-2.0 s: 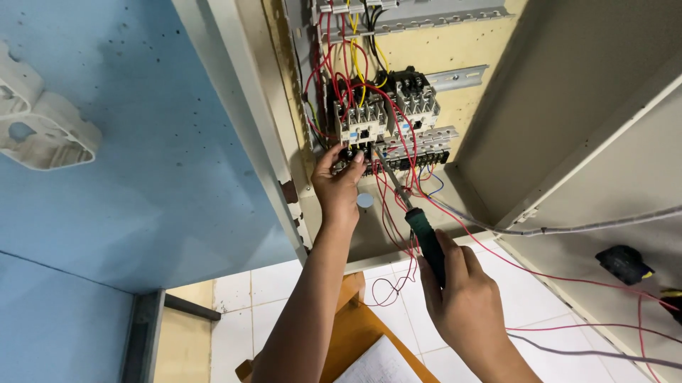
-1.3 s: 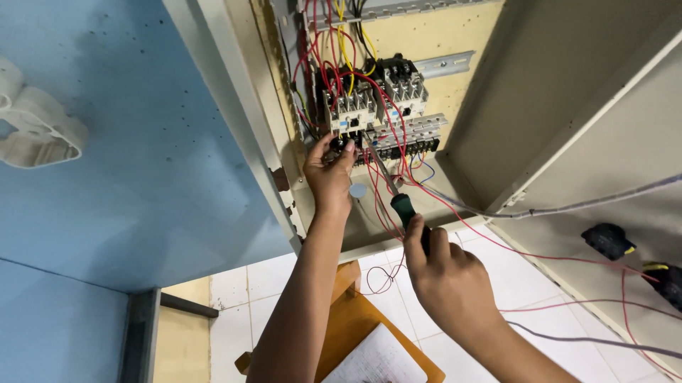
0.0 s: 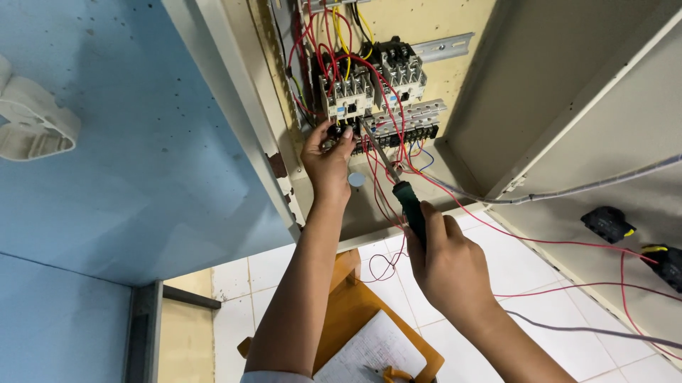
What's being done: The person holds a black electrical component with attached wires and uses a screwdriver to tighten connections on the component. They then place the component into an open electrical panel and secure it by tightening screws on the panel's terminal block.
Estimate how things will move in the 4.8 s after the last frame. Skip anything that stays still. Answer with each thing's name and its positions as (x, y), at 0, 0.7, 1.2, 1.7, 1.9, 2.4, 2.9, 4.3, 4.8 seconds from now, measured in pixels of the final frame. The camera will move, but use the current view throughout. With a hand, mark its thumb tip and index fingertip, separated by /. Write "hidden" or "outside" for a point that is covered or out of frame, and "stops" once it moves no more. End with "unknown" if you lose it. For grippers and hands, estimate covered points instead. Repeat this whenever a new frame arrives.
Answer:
right hand: (409, 233)/(424, 207) (409, 226)/(427, 204) (426, 236)/(427, 203) (423, 236)/(427, 206) (421, 238)/(426, 206) (414, 232)/(429, 205) (413, 228)/(427, 203) (418, 207)/(408, 203) (398, 217)/(404, 209)

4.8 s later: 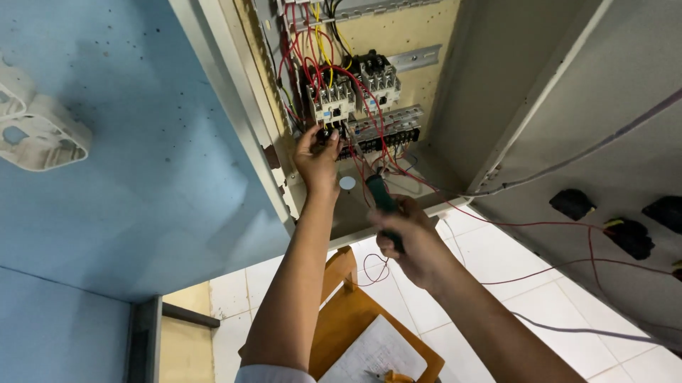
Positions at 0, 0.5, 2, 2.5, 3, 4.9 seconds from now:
right hand: (381, 208)/(386, 202) (384, 215)/(401, 193) (387, 221)/(398, 200) (380, 225)/(390, 201) (380, 220)/(390, 201) (383, 206)/(380, 215)

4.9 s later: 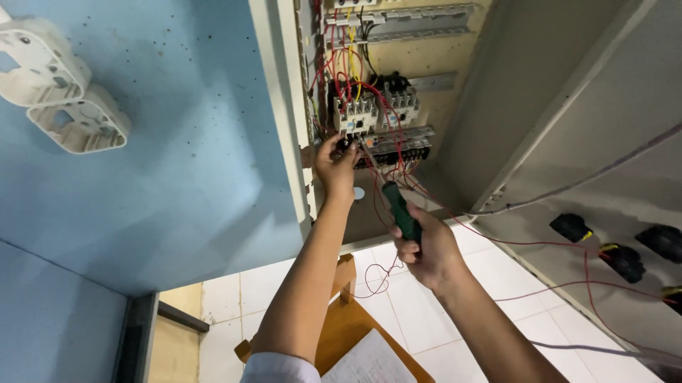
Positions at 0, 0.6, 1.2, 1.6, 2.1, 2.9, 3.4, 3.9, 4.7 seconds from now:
green-handled screwdriver: (390, 189) (393, 189) (384, 197) (388, 208) (388, 198) (383, 195) (386, 189) stops
right hand: (399, 211)/(395, 219) (394, 222)/(416, 201) (389, 227)/(400, 220) (391, 240)/(405, 223) (391, 232)/(405, 212) (388, 229)/(402, 209) (401, 210)/(394, 213) (400, 209)/(395, 215) (396, 222)/(409, 198)

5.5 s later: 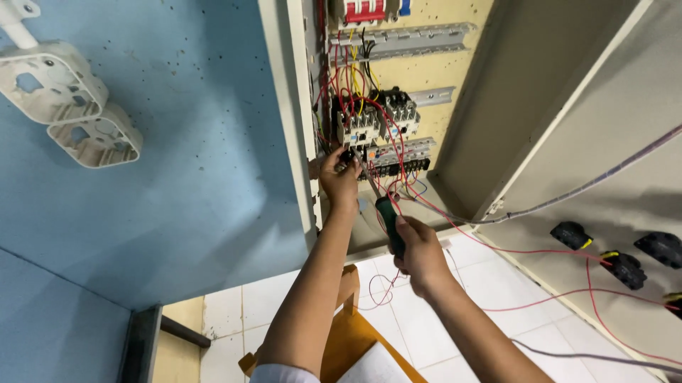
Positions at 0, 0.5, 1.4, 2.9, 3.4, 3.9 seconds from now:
green-handled screwdriver: (383, 203) (382, 202) (377, 204) hidden hidden (445, 371)
loose red wire: (378, 218) (378, 218) hidden (388, 209) (395, 248) (356, 260)
left hand: (355, 156)/(345, 145) (355, 155)/(344, 145) (354, 155)/(342, 143) (394, 205)/(391, 205) (393, 253)/(398, 252) (344, 315)/(348, 313)
right hand: (398, 219)/(390, 222) (387, 233)/(402, 221) (389, 222)/(388, 224) unknown

